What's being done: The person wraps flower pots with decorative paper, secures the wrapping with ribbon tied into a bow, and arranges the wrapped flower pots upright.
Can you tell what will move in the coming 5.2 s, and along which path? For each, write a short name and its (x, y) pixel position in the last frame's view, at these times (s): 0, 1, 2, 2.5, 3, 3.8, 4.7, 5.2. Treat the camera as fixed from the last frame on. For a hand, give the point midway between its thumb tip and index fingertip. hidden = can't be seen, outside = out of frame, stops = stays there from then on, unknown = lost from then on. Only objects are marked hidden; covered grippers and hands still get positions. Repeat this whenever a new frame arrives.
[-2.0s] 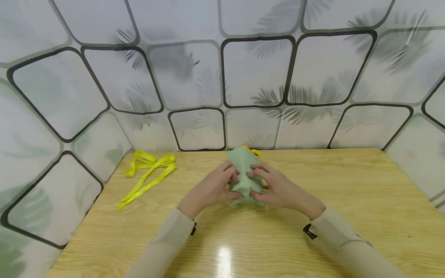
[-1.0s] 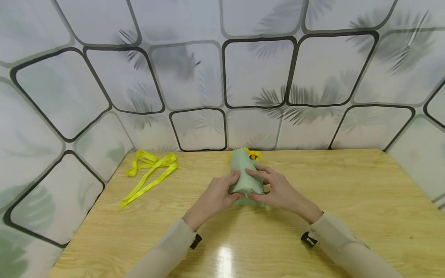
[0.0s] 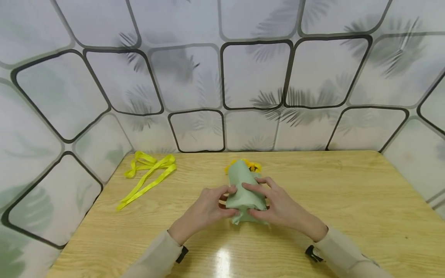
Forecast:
yellow ribbon: (150, 171) hidden (166, 166) (164, 176) (159, 171) (186, 164) (192, 164) (202, 165)

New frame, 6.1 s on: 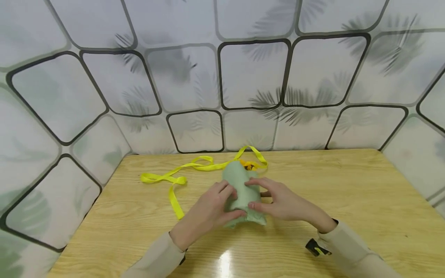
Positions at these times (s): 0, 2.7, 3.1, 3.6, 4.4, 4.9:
flower pot wrapped in green paper: (242, 193) (246, 192) (246, 192) (244, 192) (245, 194) (252, 164)
yellow ribbon: (199, 167) (254, 161) (255, 161) (289, 184) stops
left hand: (242, 207) (248, 202) (249, 203) (238, 190) (238, 193) (245, 164)
right hand: (247, 194) (330, 168) (296, 176) (251, 189) (247, 195) (255, 166)

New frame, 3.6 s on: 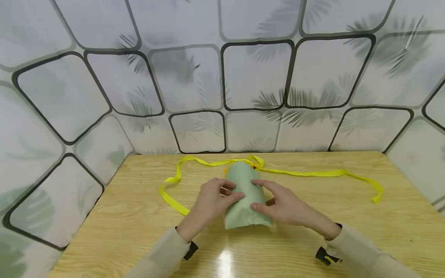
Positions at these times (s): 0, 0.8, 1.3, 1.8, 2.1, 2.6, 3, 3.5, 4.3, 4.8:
flower pot wrapped in green paper: (246, 194) (247, 195) (255, 165) (251, 163) (250, 163) (248, 176) (245, 183) stops
left hand: (240, 192) (240, 194) (247, 165) (243, 161) (242, 162) (239, 175) (237, 183) (237, 183) (234, 192) (237, 194)
right hand: (253, 191) (249, 196) (258, 167) (255, 161) (255, 160) (253, 174) (250, 182) (248, 183) (244, 192) (243, 193)

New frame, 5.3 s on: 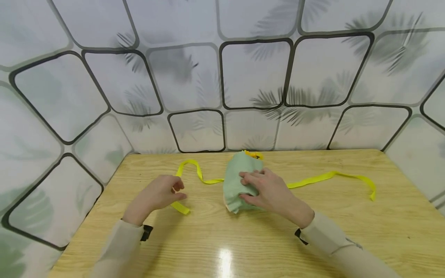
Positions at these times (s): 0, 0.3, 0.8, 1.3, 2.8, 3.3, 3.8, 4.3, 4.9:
left hand: (188, 193) (176, 206) (184, 196) (184, 164) (243, 150) (229, 159) (230, 168) (235, 179) (240, 192)
right hand: (241, 192) (240, 190) (238, 191) (238, 191) (239, 191) (239, 190) (240, 188) (242, 181) (243, 185)

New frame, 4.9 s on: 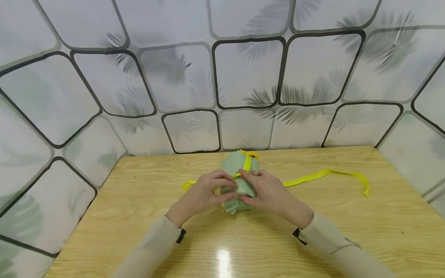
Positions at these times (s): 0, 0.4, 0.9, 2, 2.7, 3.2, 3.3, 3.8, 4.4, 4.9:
yellow ribbon: (285, 185) (263, 184) (253, 178) (265, 185) (266, 186) (269, 186) (269, 187) (270, 186) stops
left hand: (236, 193) (238, 197) (241, 193) stops
right hand: (238, 185) (244, 183) (256, 178) (270, 177) (287, 172) (302, 174) (304, 175) (318, 173) (326, 177) (326, 184)

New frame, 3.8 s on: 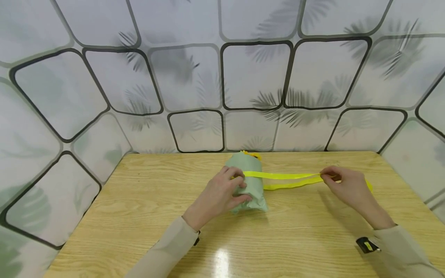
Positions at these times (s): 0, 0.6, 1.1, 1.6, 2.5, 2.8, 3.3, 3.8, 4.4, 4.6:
right hand: (321, 176) (329, 180) (328, 187) (276, 183) (273, 178) (282, 176) (297, 181) (308, 188) (317, 195) (320, 197)

